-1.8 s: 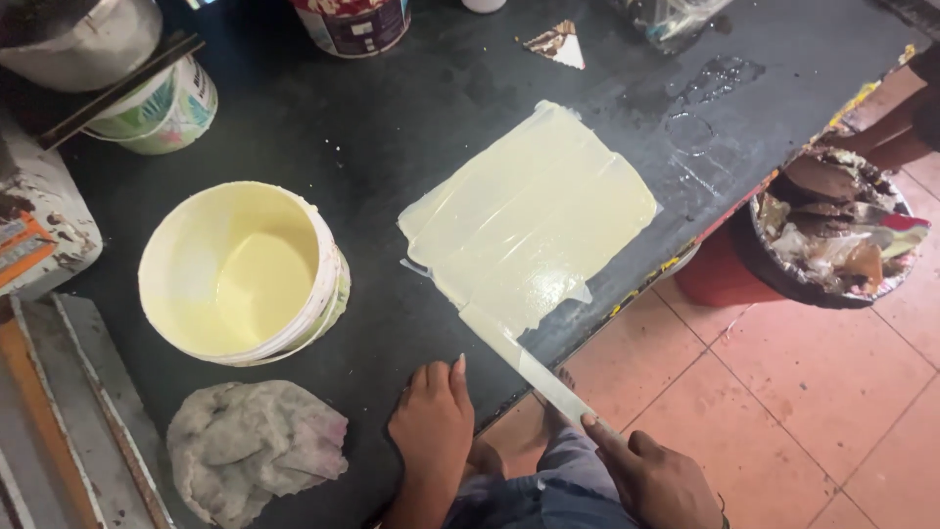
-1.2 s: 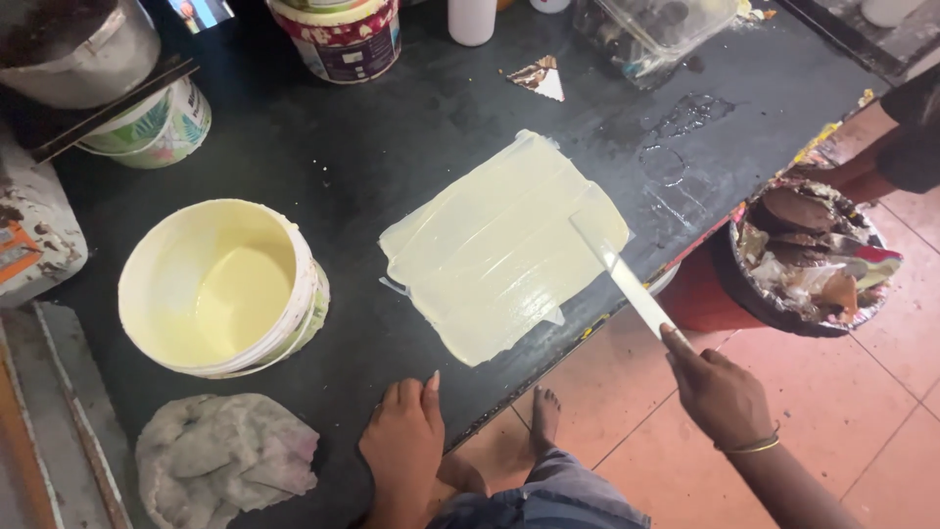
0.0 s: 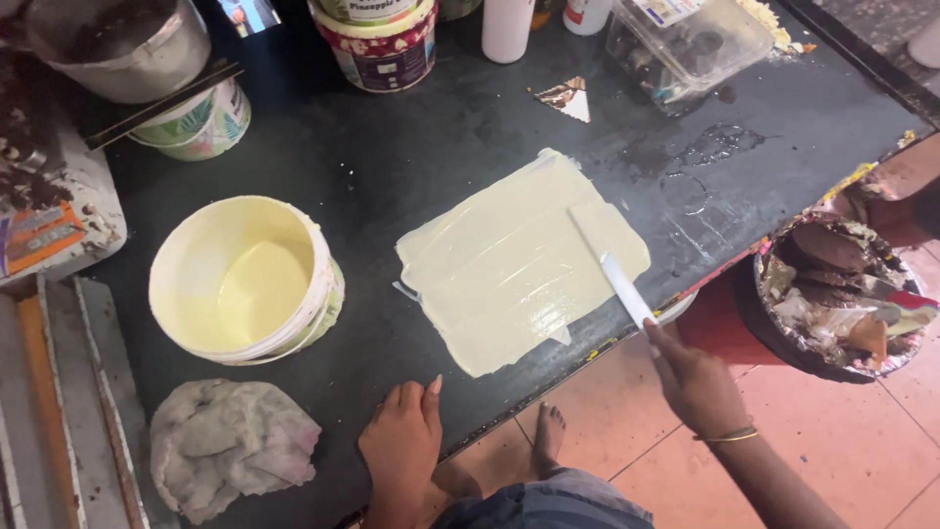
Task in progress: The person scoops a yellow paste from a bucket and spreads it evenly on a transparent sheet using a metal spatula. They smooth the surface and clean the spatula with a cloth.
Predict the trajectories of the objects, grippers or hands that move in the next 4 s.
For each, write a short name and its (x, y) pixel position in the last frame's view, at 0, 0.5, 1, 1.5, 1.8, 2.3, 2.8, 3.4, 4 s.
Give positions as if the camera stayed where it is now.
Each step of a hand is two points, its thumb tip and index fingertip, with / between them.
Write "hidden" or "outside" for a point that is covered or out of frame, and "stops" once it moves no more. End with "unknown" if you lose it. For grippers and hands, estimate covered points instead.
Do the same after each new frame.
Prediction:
long metal spatula: (620, 282) (487, 355) (595, 260) (500, 310) (602, 243) (579, 240) (458, 313) (605, 233) (512, 327)
right hand: (654, 357)/(648, 321) (549, 426)/(527, 382) (617, 325)/(612, 295) (548, 373)/(536, 334) (624, 298)/(622, 269) (604, 300)/(596, 269) (502, 377)/(489, 336) (626, 292)/(623, 260) (573, 390)/(550, 351)

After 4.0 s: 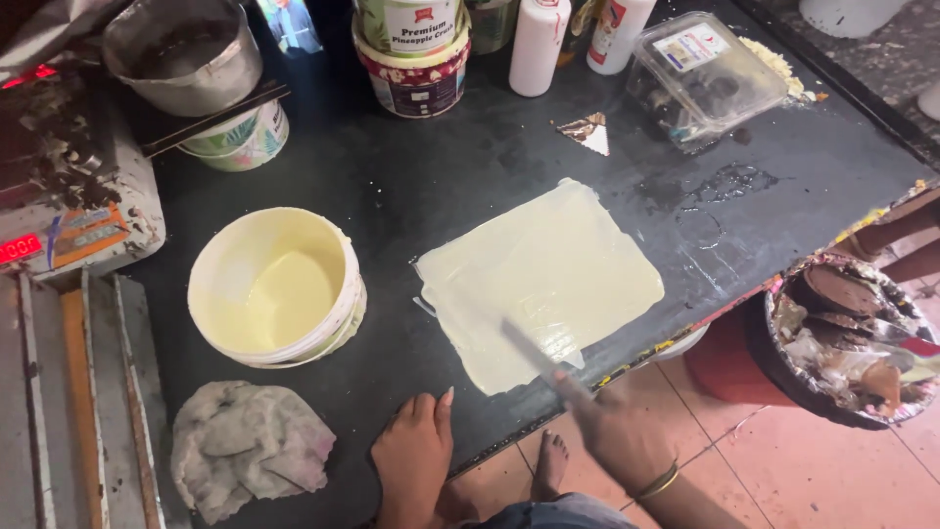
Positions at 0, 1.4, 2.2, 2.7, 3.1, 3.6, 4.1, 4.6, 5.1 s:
long metal spatula: (526, 345) (547, 380) (599, 305) (516, 342) (639, 256) (324, 276) (424, 300) (494, 280) (351, 283)
grey cloth: (250, 445) (250, 445) (250, 445) (250, 445) (250, 445) (250, 445) (250, 445) (250, 445) (233, 427)
left hand: (447, 395)/(429, 420) (446, 392)/(427, 418) (445, 394)/(427, 419) (447, 394)/(431, 417) (451, 395)/(436, 416) (315, 428)/(269, 414) (309, 422)/(251, 408) (307, 421)/(251, 407) (305, 420)/(240, 404)
right hand: (584, 411)/(562, 371) (609, 463)/(592, 419) (638, 376)/(623, 340) (567, 409)/(551, 372) (658, 336)/(663, 306) (407, 330)/(378, 292) (516, 342)/(475, 309) (594, 327)/(563, 286) (416, 305)/(431, 323)

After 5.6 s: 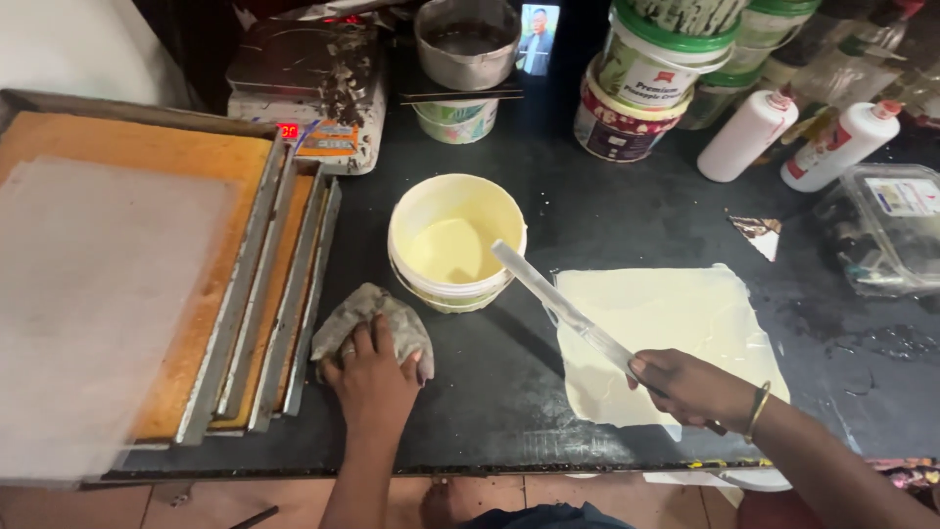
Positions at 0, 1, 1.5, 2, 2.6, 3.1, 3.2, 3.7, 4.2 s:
long metal spatula: (576, 320) (352, 315) (363, 365) (495, 432) (478, 385) (386, 382) (429, 423) (502, 427) (581, 437)
grey cloth: (370, 329) (433, 388) (404, 383) (420, 355) (369, 367) (410, 381) (374, 374) (421, 365) (357, 351)
left hand: (415, 356)/(378, 315) (443, 417)/(409, 373) (403, 399)/(384, 371) (410, 356)/(396, 339) (381, 397)/(370, 372) (434, 380)/(424, 385) (397, 364)/(388, 377) (437, 348)/(431, 348) (391, 337)/(375, 344)
right hand: (631, 361)/(634, 392) (445, 416)/(431, 391) (477, 452)/(483, 461) (560, 486)/(563, 508) (546, 455)/(554, 468) (466, 444)/(480, 448) (478, 458)/(495, 466) (585, 487)/(593, 500) (666, 495)/(644, 484)

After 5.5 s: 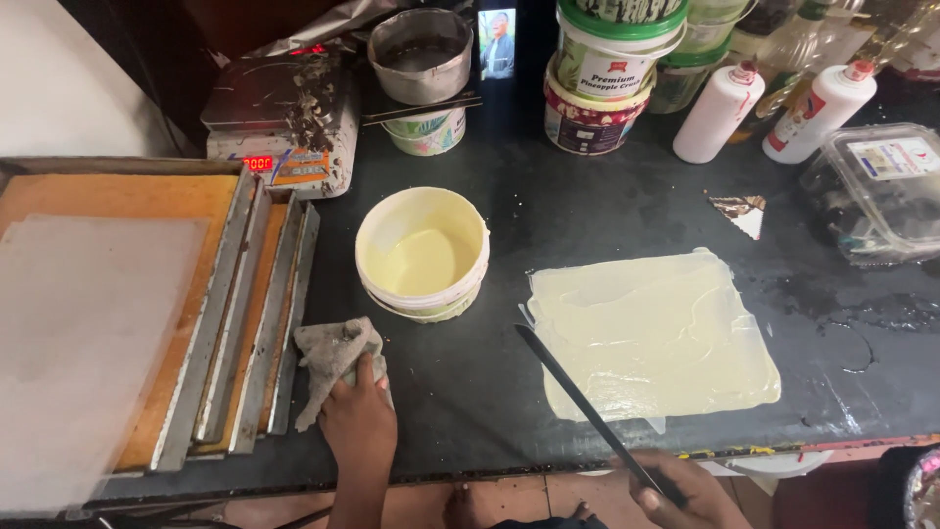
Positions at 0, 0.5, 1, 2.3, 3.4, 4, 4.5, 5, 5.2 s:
long metal spatula: (583, 406) (600, 417) (646, 454) (677, 400) (619, 481) (612, 459) (611, 456) (632, 417) (661, 412)
left hand: (384, 383)/(365, 353) (388, 382)/(367, 351) (389, 380)/(367, 352) (409, 391)/(384, 359) (556, 461)/(559, 452) (559, 460)/(559, 435) (560, 464)/(559, 435) (561, 407)/(567, 391) (579, 370)/(595, 359)
right hand: (641, 490)/(625, 460) (674, 493)/(646, 472) (738, 522)/(715, 509) (724, 497)/(719, 491) outside/(658, 493) (653, 505)/(627, 457) (651, 501)/(630, 455) (664, 467)/(658, 426) (694, 464)/(692, 424)

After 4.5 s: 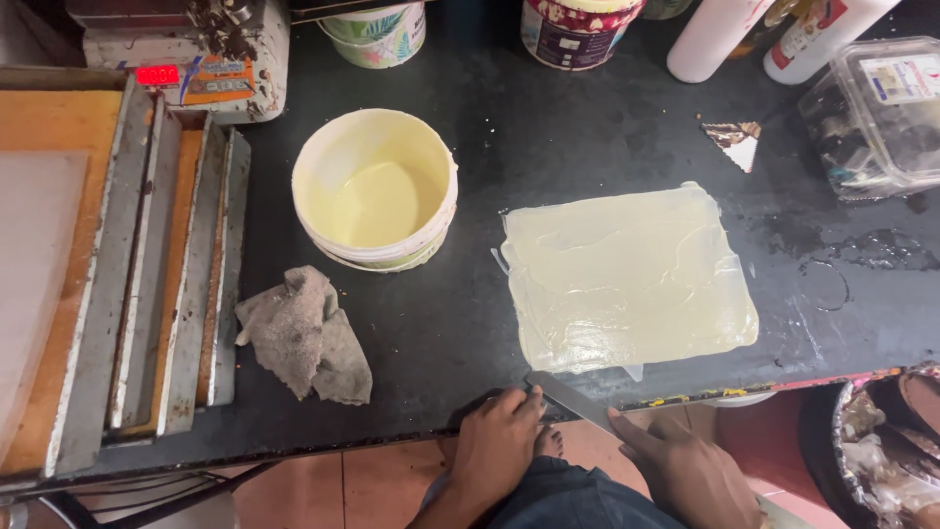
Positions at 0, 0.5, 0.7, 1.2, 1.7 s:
long metal spatula: (590, 411) (615, 373) (645, 368) (779, 328) (765, 292)
left hand: (539, 425)/(539, 394) (541, 366)/(547, 348) (561, 325)/(577, 312) (535, 267)/(585, 253) (544, 265)/(603, 248)
right hand: (629, 456)/(610, 410) (646, 424)/(641, 382) (675, 419)/(676, 379) (797, 362)/(811, 336) (766, 309)/(773, 279)

